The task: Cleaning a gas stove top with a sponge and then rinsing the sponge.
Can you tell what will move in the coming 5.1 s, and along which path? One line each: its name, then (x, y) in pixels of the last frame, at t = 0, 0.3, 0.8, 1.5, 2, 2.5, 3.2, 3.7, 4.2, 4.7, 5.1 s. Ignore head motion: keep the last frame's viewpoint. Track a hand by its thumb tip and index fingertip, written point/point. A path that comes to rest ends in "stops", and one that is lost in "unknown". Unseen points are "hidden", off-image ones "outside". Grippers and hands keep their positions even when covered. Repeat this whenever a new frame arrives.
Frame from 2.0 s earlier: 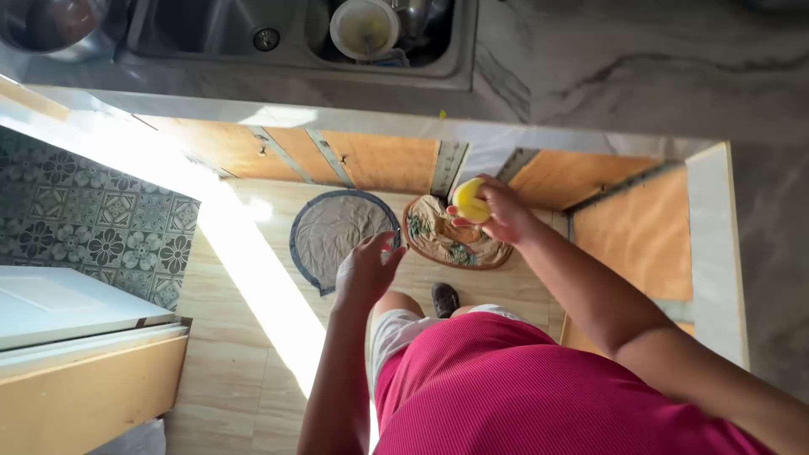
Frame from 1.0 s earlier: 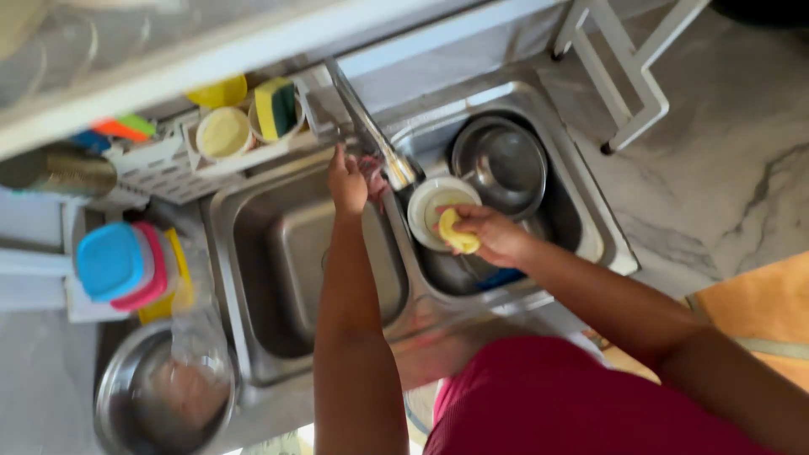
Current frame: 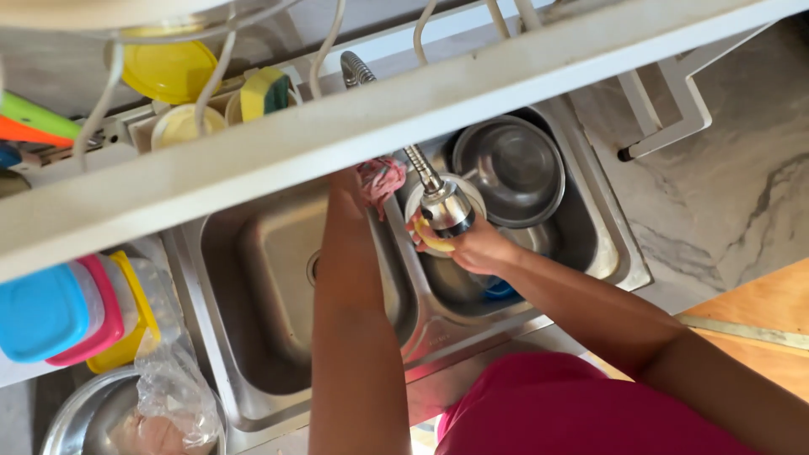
round yellow sponge: (432, 236) (434, 228) (437, 215) (440, 199) (434, 184) (444, 178) (435, 164) (449, 167) (442, 167) (422, 163) (415, 164)
left hand: (340, 135)/(337, 134) (383, 191)/(386, 196) (412, 200)/(417, 200) (426, 181)/(424, 162) (407, 156)/(429, 167) (423, 146)/(435, 157) (432, 175)/(402, 145) (439, 172)/(431, 152) (395, 168)/(403, 158) (413, 173)/(403, 148) (403, 170)/(395, 148)
right hand: (424, 240)/(416, 222) (446, 215)/(441, 202) (439, 181)/(435, 174) (433, 160)/(428, 140) (439, 177)/(441, 163) (442, 168)/(444, 163) (450, 153)/(453, 156) (456, 171)/(455, 146) (449, 168)/(450, 151) (427, 167)/(428, 157) (422, 180)/(423, 163)

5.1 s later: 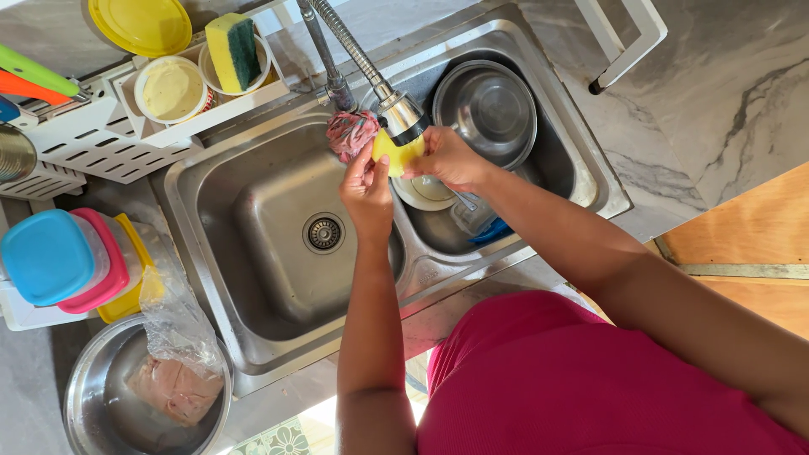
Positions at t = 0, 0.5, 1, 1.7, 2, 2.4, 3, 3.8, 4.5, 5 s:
round yellow sponge: (397, 152) hidden hidden (413, 169) (414, 169) hidden hidden hidden hidden hidden
left hand: (384, 159)/(374, 139) (416, 172)/(411, 159) (408, 166)/(422, 163) (403, 152)/(397, 138) (408, 152)/(403, 142) (404, 122)/(412, 132) (402, 126)/(386, 111) (292, 49)/(289, 46) (346, 138)/(337, 127) (377, 204)/(392, 198)
right hand: (408, 167)/(407, 150) (398, 140)/(396, 155) (417, 155)/(419, 174) (410, 141)/(407, 130) (413, 145)/(412, 140) (428, 113)/(420, 109) (409, 136)/(393, 128) (382, 186)/(377, 167) (412, 141)/(416, 168) (412, 159)/(405, 176)

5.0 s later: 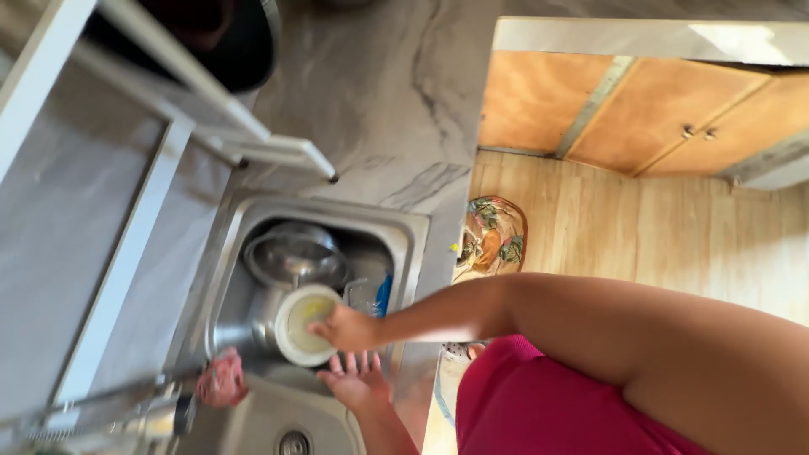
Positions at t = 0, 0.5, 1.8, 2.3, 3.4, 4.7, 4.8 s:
round yellow sponge: hidden (440, 282) outside outside outside outside outside
left hand: (317, 375)/(334, 354) (368, 310)/(372, 292) outside outside outside outside outside
right hand: (302, 326)/(315, 338) (452, 288)/(429, 280) outside outside outside outside outside

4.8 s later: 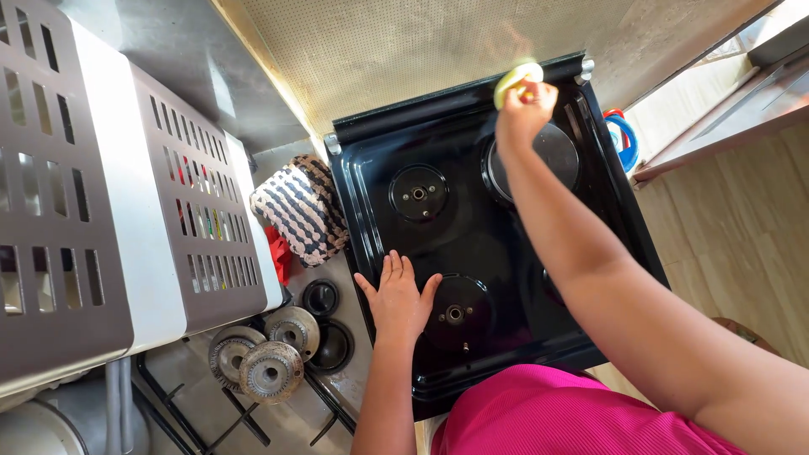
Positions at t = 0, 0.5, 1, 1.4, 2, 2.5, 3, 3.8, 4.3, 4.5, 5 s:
round yellow sponge: (517, 83) (352, 136) (363, 139) (380, 140) (331, 160) (350, 239) (349, 142) (390, 279) (360, 154) (398, 149) (437, 177)
left hand: (439, 275)/(400, 256) (436, 277)/(401, 256) (432, 277)/(400, 255) (422, 283)/(396, 262) (407, 312)/(371, 287) (410, 312)/(370, 290) (416, 313)/(371, 291) (422, 312)/(370, 289) stops
right hand: (514, 87)/(521, 83) (355, 142)/(354, 134) (376, 154)/(361, 147) (392, 156)/(373, 140) (352, 185)/(327, 173) (371, 248)/(359, 242) (362, 154)/(347, 133) (410, 281)/(384, 281) (376, 168)/(347, 161) (418, 164)/(391, 156) (453, 178)/(442, 176)

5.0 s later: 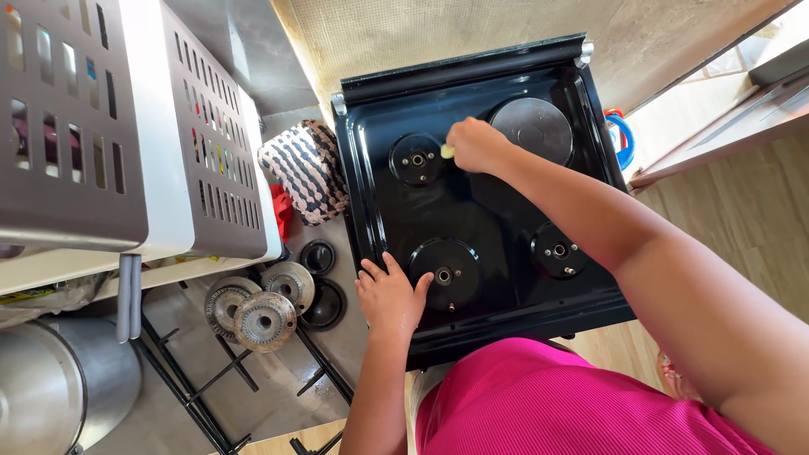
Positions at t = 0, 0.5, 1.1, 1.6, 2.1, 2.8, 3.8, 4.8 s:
round yellow sponge: (447, 150) (395, 123) (390, 116) (453, 114) (548, 97) (554, 89) (561, 127) (549, 163)
left hand: (429, 274)/(381, 252) (429, 275)/(383, 258) (428, 276)/(382, 259) (435, 276)/(387, 256) (495, 266)/(449, 235) (503, 267)/(460, 237) stops
right hand: (463, 151)/(452, 149) (406, 137)/(385, 127) (401, 137)/(379, 122) (473, 120)/(446, 119) (548, 112)/(540, 106) (564, 102)/(546, 89) (578, 137)/(563, 130) (554, 180)/(541, 172)

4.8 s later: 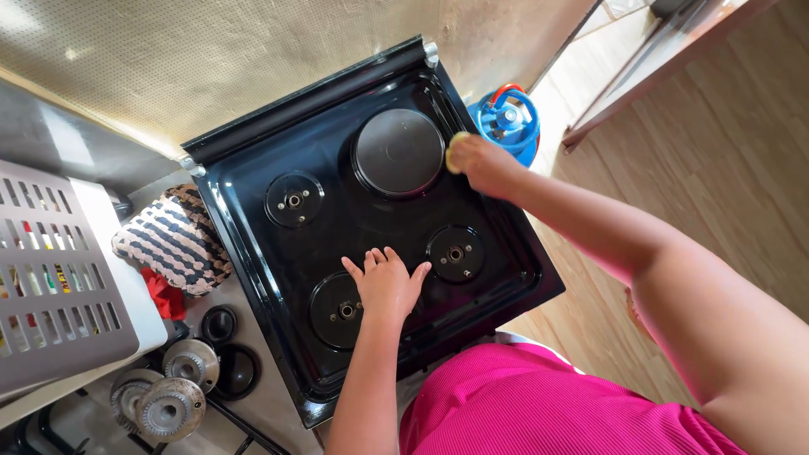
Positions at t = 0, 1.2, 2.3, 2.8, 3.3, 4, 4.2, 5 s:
round yellow sponge: (458, 152) (432, 101) (446, 102) (444, 104) (477, 189) (364, 106) (347, 132) (314, 136)
left hand: (427, 266)/(383, 248) (429, 269)/(387, 247) (428, 267)/(388, 243) (429, 267)/(388, 243) (431, 269)/(392, 241) (434, 271)/(393, 239) (434, 273)/(394, 240) (398, 289)/(369, 263)
right hand: (466, 168)/(452, 163) (441, 108)/(427, 104) (461, 111)/(447, 105) (449, 108)/(448, 107) (490, 194)/(476, 183) (378, 109)/(373, 101) (360, 140)/(362, 138) (319, 135)/(320, 130)

